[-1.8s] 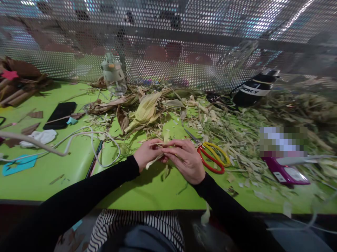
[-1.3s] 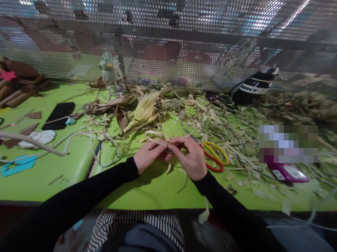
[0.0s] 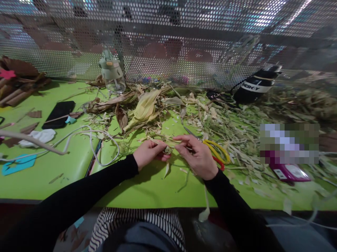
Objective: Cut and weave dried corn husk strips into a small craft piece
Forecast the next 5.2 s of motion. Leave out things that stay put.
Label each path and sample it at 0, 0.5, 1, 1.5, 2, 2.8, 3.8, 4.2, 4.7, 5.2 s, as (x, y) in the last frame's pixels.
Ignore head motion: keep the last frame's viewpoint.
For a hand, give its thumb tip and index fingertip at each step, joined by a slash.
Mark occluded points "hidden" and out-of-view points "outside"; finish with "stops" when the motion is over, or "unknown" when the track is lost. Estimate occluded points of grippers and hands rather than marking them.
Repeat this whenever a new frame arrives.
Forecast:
woven corn husk strips: (168, 150) (170, 151) (170, 151) (172, 148) (171, 147) (169, 147) (169, 140) (167, 137) (166, 145) (171, 144)
left hand: (170, 144)/(169, 150) (168, 150)/(172, 148) (173, 152)/(173, 150) (172, 149)/(172, 145) (173, 148)/(171, 144) (175, 150)/(175, 145) (169, 140)/(169, 135) (166, 136)/(165, 134) (170, 144)/(164, 143) (166, 142)/(166, 140)
right hand: (177, 145)/(173, 142) (173, 148)/(172, 151) (173, 147)/(172, 147) (174, 145)/(176, 144) (176, 144)/(174, 140) (171, 148)/(170, 149) (162, 149)/(167, 158) (170, 143)/(174, 142) (168, 145)/(168, 146) (174, 145)/(175, 147)

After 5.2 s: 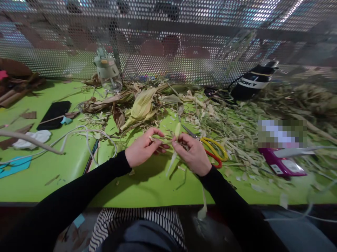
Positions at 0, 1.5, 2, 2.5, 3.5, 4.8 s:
woven corn husk strips: (168, 142) (170, 147) (173, 150) (166, 142) (169, 146) (164, 139)
left hand: (164, 140)/(163, 138) (173, 148)/(165, 153) (174, 155)/(168, 161) (165, 143)/(161, 143) (168, 148)/(169, 146) (165, 144)/(164, 141)
right hand: (172, 142)/(172, 145) (172, 139)/(170, 142) (174, 138)/(169, 138) (164, 146)/(168, 141) (173, 140)/(173, 146) (172, 139)/(172, 139)

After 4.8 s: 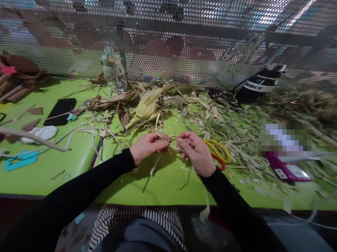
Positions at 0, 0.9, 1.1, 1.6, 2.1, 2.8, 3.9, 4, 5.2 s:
woven corn husk strips: (168, 139) (168, 143) (163, 135) (169, 140) (170, 142) (167, 146) (167, 147) (165, 147) (171, 152)
left hand: (170, 144)/(169, 142) (166, 143)/(169, 142) (166, 134)/(166, 135) (170, 144)/(171, 140) (173, 148)/(171, 143) (172, 151)/(167, 149) (175, 147)/(167, 151) (176, 155)/(169, 153) (172, 149)/(172, 154)
right hand: (177, 139)/(177, 140) (173, 143)/(173, 145) (175, 144)/(173, 138) (174, 144)/(172, 142) (174, 140)/(173, 141) (172, 145)/(171, 145) (172, 148)/(168, 146) (170, 149)/(165, 147) (176, 150)/(175, 152)

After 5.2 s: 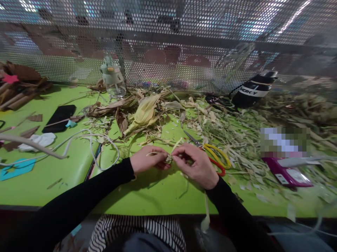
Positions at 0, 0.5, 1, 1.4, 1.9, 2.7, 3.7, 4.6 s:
woven corn husk strips: (169, 158) (164, 158) (168, 152) (167, 145) (161, 139) (172, 156) (168, 151) (173, 158)
left hand: (170, 155)/(170, 160) (171, 154)/(170, 158) (170, 147)/(171, 150) (166, 142)/(168, 143) (158, 133)/(160, 135) (173, 153)/(171, 162) (168, 153)/(167, 150) (173, 164)/(176, 166)
right hand: (173, 156)/(172, 158) (169, 160)/(166, 159) (172, 157)/(169, 150) (168, 150)/(166, 157) (165, 160)/(170, 168) (173, 150)/(169, 151) (169, 159)/(172, 164) (173, 149)/(173, 150)

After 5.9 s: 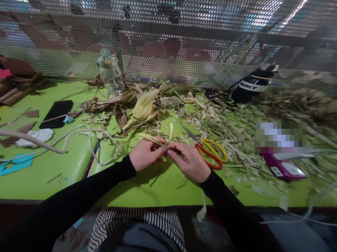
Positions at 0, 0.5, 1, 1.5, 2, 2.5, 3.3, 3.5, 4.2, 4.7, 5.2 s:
woven corn husk strips: (166, 146) (175, 166) (177, 163) (164, 141) (166, 144) (168, 146) (168, 145) (168, 145) (164, 150) (162, 150) (161, 150)
left hand: (169, 148)/(167, 146) (171, 167)/(177, 173) (174, 165)/(177, 165) (163, 142)/(168, 138) (166, 143)/(168, 142) (169, 152)/(166, 149) (172, 150)/(168, 155) (170, 147)/(167, 153) (171, 150)/(167, 160) (171, 154)/(169, 163) (171, 160)/(168, 167)
right hand: (168, 150)/(167, 152) (174, 153)/(169, 155) (173, 148)/(175, 156) (186, 138)/(179, 138) (169, 155)/(162, 153) (170, 145)/(172, 146) (172, 149)/(167, 148) (171, 148)/(171, 150) (172, 150)/(166, 148) (167, 151)/(165, 146) (165, 153)/(162, 150)

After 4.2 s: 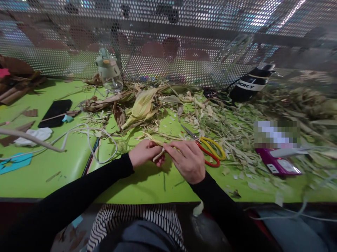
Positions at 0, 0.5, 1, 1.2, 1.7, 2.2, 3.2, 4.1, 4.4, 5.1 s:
woven corn husk strips: (162, 148) (161, 147) (159, 148) (169, 154) (168, 157) (168, 157) (171, 156) (166, 137) (165, 140) (165, 149)
left hand: (169, 148)/(165, 158) (169, 152)/(167, 160) (170, 158)/(166, 164) (174, 157)/(168, 162) (173, 154)/(167, 160) (169, 156)/(169, 160) (175, 158)/(173, 158) (168, 137)/(168, 135) (170, 140)/(170, 136) (169, 152)/(167, 153)
right hand: (170, 148)/(165, 146) (165, 149)/(163, 144) (164, 150)/(161, 148) (169, 149)/(165, 149) (171, 153)/(170, 159) (172, 154)/(169, 157) (174, 150)/(173, 150) (168, 150)/(170, 153) (158, 160)/(164, 169) (174, 142)/(173, 138)

